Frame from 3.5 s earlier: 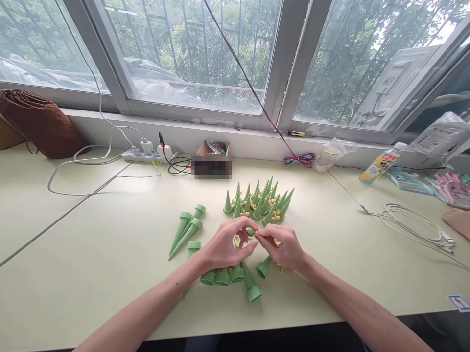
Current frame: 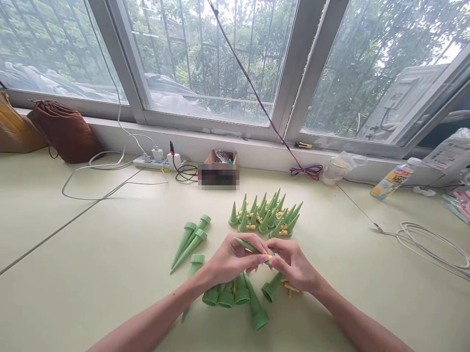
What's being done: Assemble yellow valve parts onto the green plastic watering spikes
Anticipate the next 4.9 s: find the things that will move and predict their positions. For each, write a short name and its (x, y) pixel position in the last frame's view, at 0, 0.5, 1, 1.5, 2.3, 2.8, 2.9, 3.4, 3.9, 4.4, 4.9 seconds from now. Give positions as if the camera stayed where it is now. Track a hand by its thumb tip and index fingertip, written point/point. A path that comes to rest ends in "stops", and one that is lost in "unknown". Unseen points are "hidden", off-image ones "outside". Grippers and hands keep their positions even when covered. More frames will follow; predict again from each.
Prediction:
green plastic watering spike: (251, 247) (253, 247) (263, 234) (257, 232) (247, 226) stops
yellow valve body: (269, 258) (269, 256) (271, 240) (267, 247) (257, 227) stops
small yellow valve screw: hidden hidden hidden hidden hidden hidden hidden hidden (256, 251) (261, 238) (269, 231)
left hand: (267, 258)/(268, 258) (268, 255)/(267, 257) (264, 244)/(264, 231) (261, 240)/(263, 235) (253, 225)/(246, 229) stops
right hand: (270, 258)/(258, 256) (269, 256)/(257, 255) (275, 242)/(264, 233) (271, 250)/(264, 236) (258, 254)/(247, 254) (257, 254)/(248, 252) (255, 256)/(247, 253) (254, 257)/(252, 258) (257, 252)/(256, 254) (264, 242)/(257, 241) (275, 232)/(271, 232)

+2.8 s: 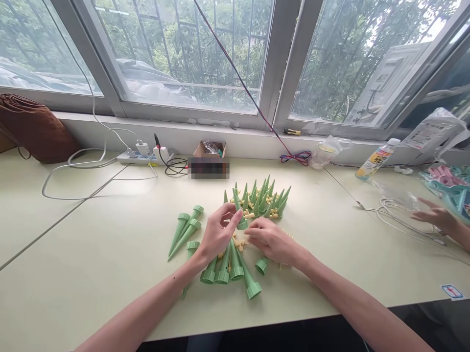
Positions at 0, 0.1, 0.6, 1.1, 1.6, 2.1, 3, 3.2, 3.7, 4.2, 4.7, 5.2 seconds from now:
small yellow valve screw: hidden hidden hidden (249, 236) (253, 224) (260, 216) (257, 223) stops
left hand: (245, 213)/(239, 217) (244, 213)/(240, 217) (244, 213)/(240, 217) (244, 213)/(240, 218) (244, 214)/(240, 218) (244, 214)/(240, 218) (251, 221)/(247, 222) stops
right hand: (250, 239)/(242, 237) (248, 240)/(240, 239) (247, 241)/(245, 243) (249, 237)/(249, 239) (256, 227)/(248, 227) (265, 217)/(261, 217) (258, 226)/(255, 224) stops

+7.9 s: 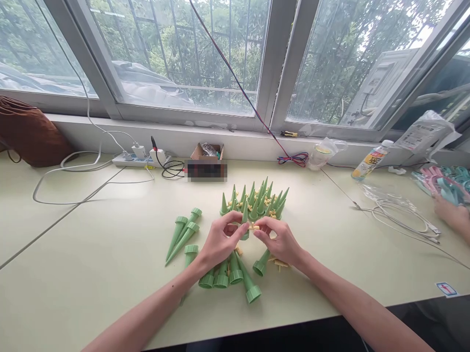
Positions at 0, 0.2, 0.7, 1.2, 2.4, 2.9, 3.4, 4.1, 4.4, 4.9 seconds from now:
left hand: (250, 225)/(247, 225) (249, 224)/(245, 224) (251, 228)/(247, 228) (250, 224)/(246, 224) (252, 232)/(252, 230) (253, 233)/(253, 231) (253, 230)/(253, 220) (253, 232)/(254, 232) stops

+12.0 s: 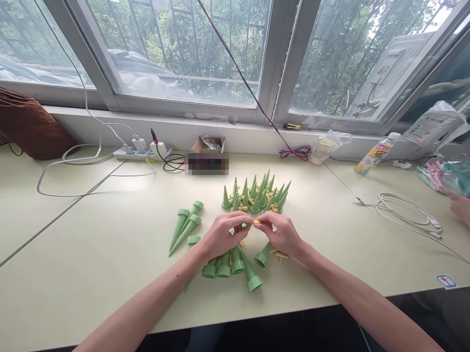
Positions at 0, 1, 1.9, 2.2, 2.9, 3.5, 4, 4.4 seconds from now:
green plastic watering spike: (243, 226) (236, 213) (242, 212) (242, 211) (246, 209) stops
yellow valve body: (253, 223) (245, 210) (247, 214) (246, 212) (250, 206) stops
small yellow valve screw: (257, 222) (248, 209) (249, 212) (249, 210) hidden hidden hidden hidden
left hand: (248, 226)/(256, 226) (243, 216)/(245, 215) (245, 219)/(242, 221) (245, 219)/(241, 221) (246, 223)/(240, 229) (244, 213)/(240, 220) (245, 217)/(229, 232) (246, 220)/(232, 234)
right hand: (257, 224)/(256, 227) (265, 215)/(266, 228) (263, 218)/(265, 230) (263, 217)/(265, 231) (263, 218)/(265, 231) (263, 218)/(265, 232) (255, 235)/(257, 242) (254, 237)/(256, 244)

